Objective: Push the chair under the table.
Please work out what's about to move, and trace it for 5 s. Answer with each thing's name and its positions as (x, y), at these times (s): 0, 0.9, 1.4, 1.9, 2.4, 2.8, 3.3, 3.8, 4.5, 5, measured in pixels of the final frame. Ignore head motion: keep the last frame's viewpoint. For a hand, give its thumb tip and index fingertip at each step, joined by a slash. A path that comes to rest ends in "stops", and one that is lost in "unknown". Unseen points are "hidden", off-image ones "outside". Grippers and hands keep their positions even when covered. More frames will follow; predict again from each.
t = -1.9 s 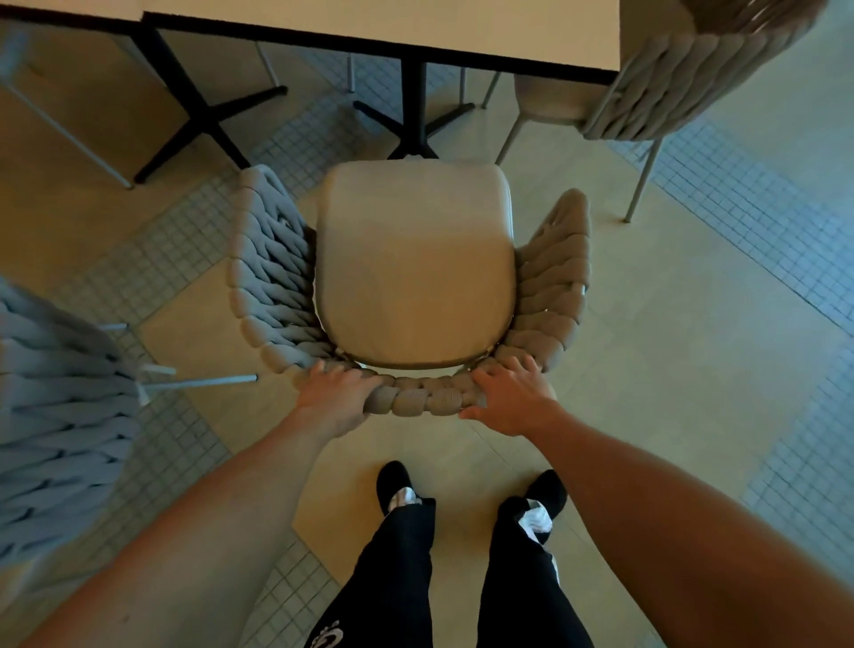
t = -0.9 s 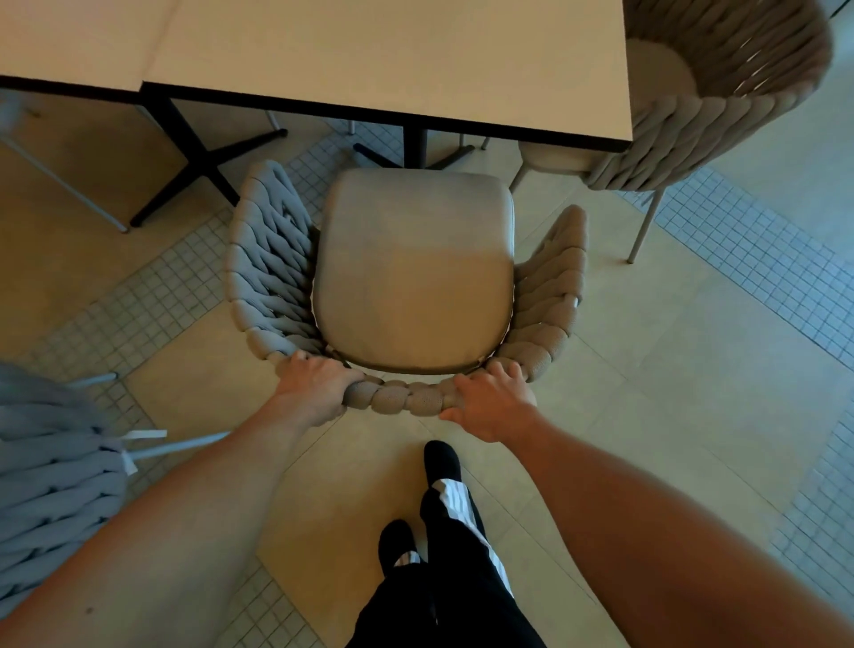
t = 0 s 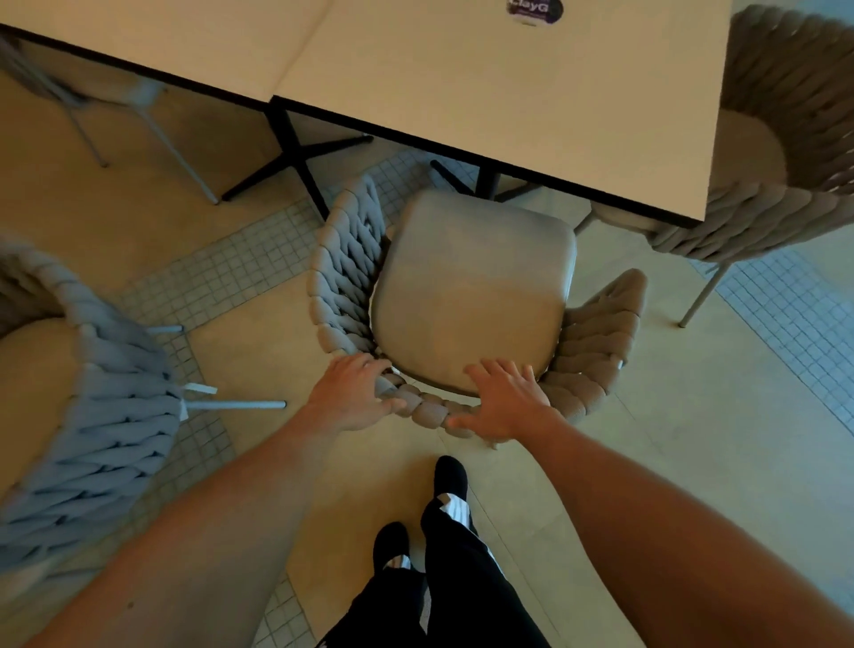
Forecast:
woven-back beige armchair: (73, 401) (73, 401) (73, 401) (73, 401) (114, 417) (109, 421) (98, 424) (108, 407) stops
left hand: (405, 397)/(388, 357) (193, 397)/(145, 379) (71, 409)/(13, 402) (80, 411)/(37, 416) (102, 411)/(95, 411) (86, 445)/(86, 436) outside outside (61, 437)/(41, 442) (14, 486)/(33, 468)
right hand: (446, 416)/(465, 367) (260, 383)/(252, 323) (104, 370)/(90, 315) (63, 347)/(28, 323) (104, 302)/(78, 312) (92, 325)/(70, 328) (65, 411)/(71, 382) (20, 468)/(39, 426) (83, 319)/(61, 324) (79, 352)/(78, 336)

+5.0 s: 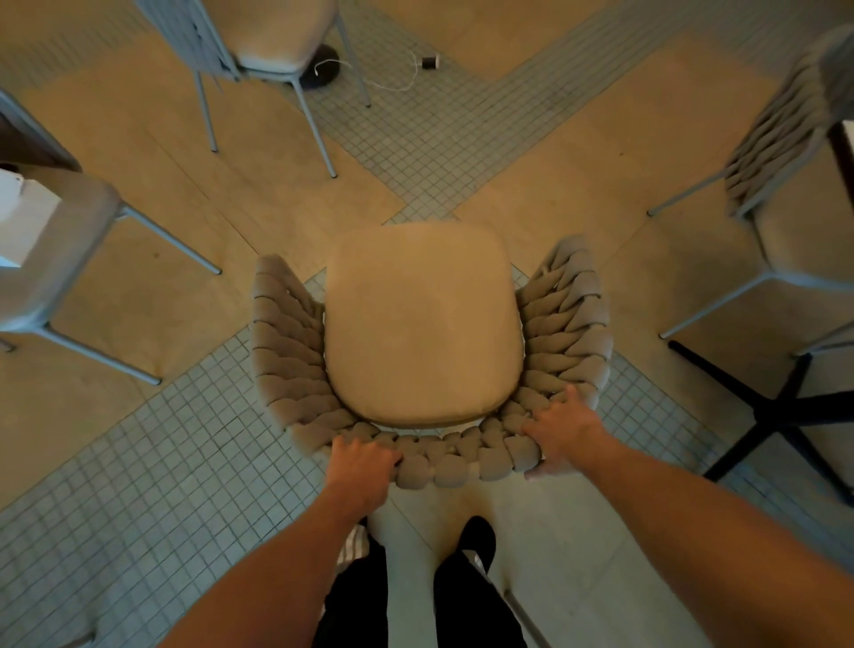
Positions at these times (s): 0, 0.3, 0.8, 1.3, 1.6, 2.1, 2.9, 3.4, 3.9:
woven-back beige armchair: (427, 347) (423, 345) (417, 337) (417, 336) (419, 336) (415, 343) (405, 334) (397, 320) (390, 306)
left hand: (374, 469)/(390, 461) (322, 437)/(343, 430) (295, 419)/(314, 395) (439, 488)/(440, 455) (430, 477)/(445, 455) (350, 466)/(386, 454) (273, 421)/(314, 393) (329, 339)/(341, 318) (317, 294)/(341, 277)
right hand: (521, 475)/(529, 435) (457, 493)/(479, 460) (408, 490)/(430, 449) (559, 440)/(533, 392) (553, 434)/(547, 390) (487, 481)/(505, 435) (360, 477)/(415, 447) (359, 414)/(414, 410) (330, 362)/(385, 372)

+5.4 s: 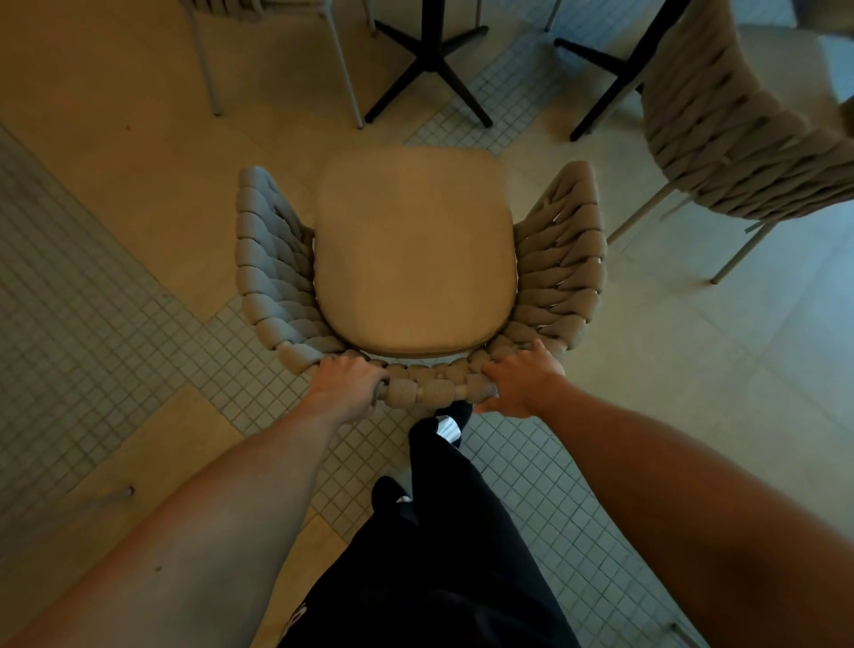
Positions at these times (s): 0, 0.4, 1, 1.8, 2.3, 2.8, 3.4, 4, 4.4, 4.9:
woven-back beige armchair: (418, 274) (428, 218) (446, 143) (440, 116) (439, 86) stops
left hand: (372, 396)/(381, 384) (390, 310)/(401, 300) (414, 193)/(420, 188) (409, 160)/(412, 146) (420, 95)/(397, 79) (365, 55)/(330, 37) (157, 24)/(115, 1) outside outside outside
right hand: (473, 405)/(486, 367) (486, 314)/(497, 285) (501, 201)/(514, 187) (490, 160)/(496, 145) (492, 106)/(499, 81) (429, 61)/(429, 23) (212, 15)/outside outside outside outside

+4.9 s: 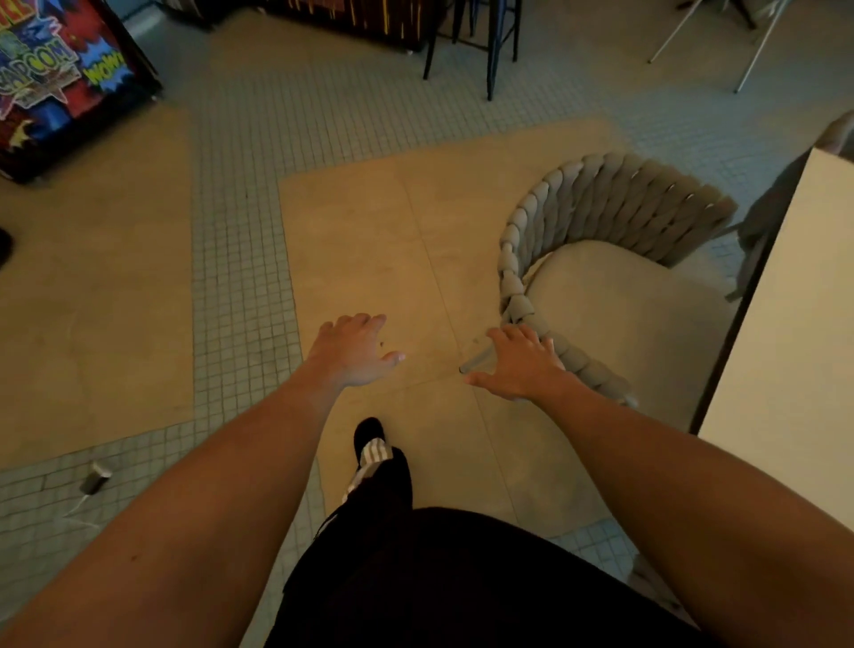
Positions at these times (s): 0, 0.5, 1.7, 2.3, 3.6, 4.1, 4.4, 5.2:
woven-back beige armchair: (621, 287) (621, 287) (621, 287) (600, 300) (596, 336) (598, 347) (617, 373) (617, 373)
left hand: (403, 351)/(381, 312) (394, 238)/(391, 207) (546, 155)/(578, 148) (548, 177)/(584, 190) (538, 184)/(559, 197) (548, 185)/(575, 196) (563, 174)/(589, 184) (612, 85)/(636, 88)
right hand: (465, 373)/(489, 329) (440, 270)/(478, 251) (535, 191)/(574, 216) (531, 195)/(553, 233) (520, 210)/(524, 236) (526, 200)/(541, 235) (540, 188)/(560, 223) (597, 98)/(631, 122)

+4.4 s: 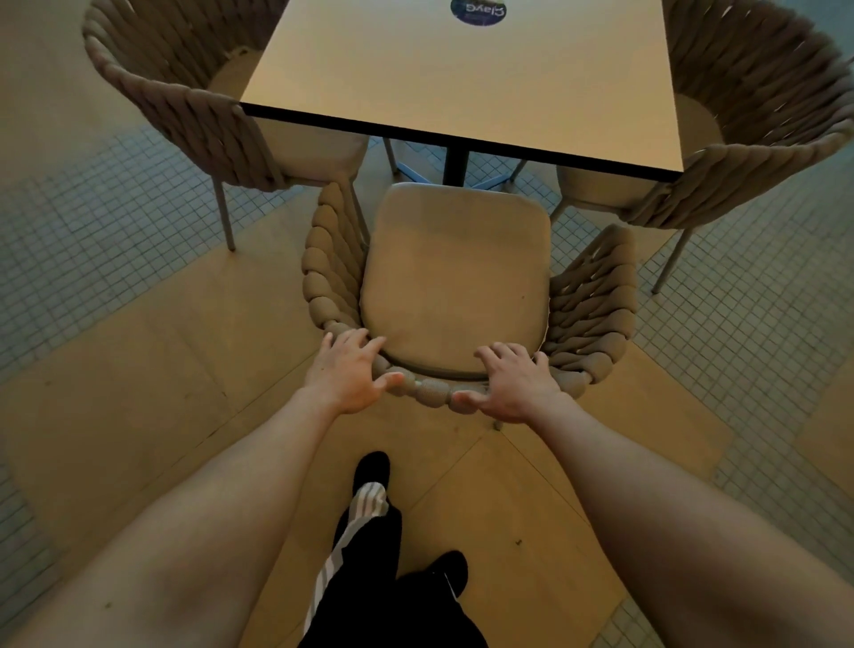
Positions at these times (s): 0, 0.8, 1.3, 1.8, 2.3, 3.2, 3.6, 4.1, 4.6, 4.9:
woven-back beige armchair: (220, 94) (220, 94) (220, 94) (220, 94) (220, 94) (220, 94) (220, 94) (220, 94) (227, 50) (230, 59)
left hand: (401, 368)/(380, 332) (210, 340)/(186, 306) (107, 301)/(85, 270) (62, 216)/(40, 193) outside outside outside outside outside outside/(156, 0)
right hand: (453, 390)/(477, 348) (265, 353)/(290, 294) (172, 314)/(204, 259) (120, 221)/(149, 179) (25, 140)/(74, 114) (6, 26)/(66, 27) outside/(106, 7) outside/(124, 8) outside/(116, 19) (91, 4)/(125, 39)

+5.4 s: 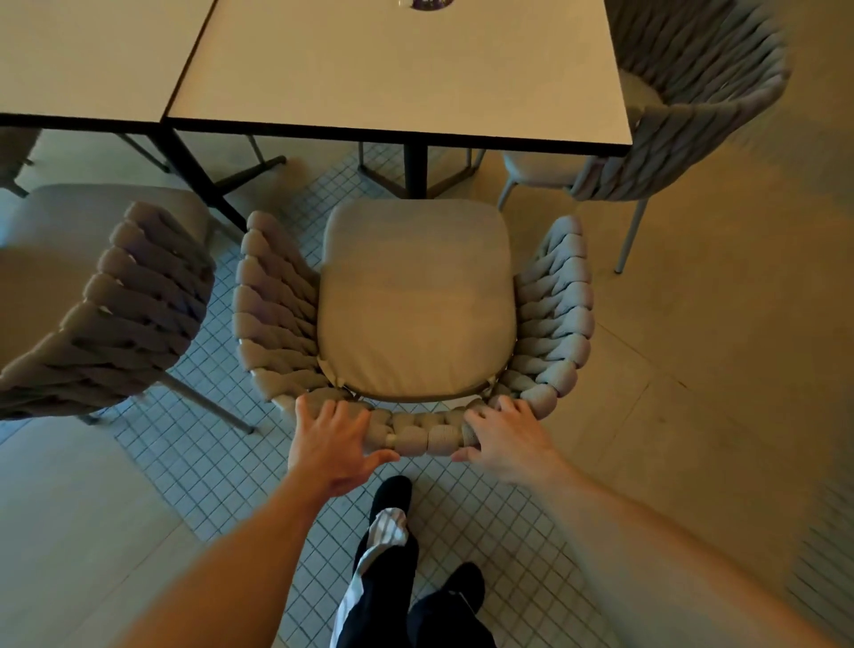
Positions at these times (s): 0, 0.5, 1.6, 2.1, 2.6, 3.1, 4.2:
woven-back beige armchair: (416, 318) (412, 309) (375, 280) (376, 278) (376, 279) (379, 257) (379, 257)
left hand: (400, 446)/(366, 416) (391, 433)/(358, 404) (327, 380)/(309, 355) (323, 379)/(303, 351) (323, 379)/(304, 349) (304, 369)/(289, 347) outside
right hand: (447, 452)/(470, 419) (439, 438)/(462, 409) (376, 387)/(403, 367) (371, 386)/(398, 366) (369, 386)/(399, 361) (352, 391)/(373, 349) (11, 498)/(37, 413)

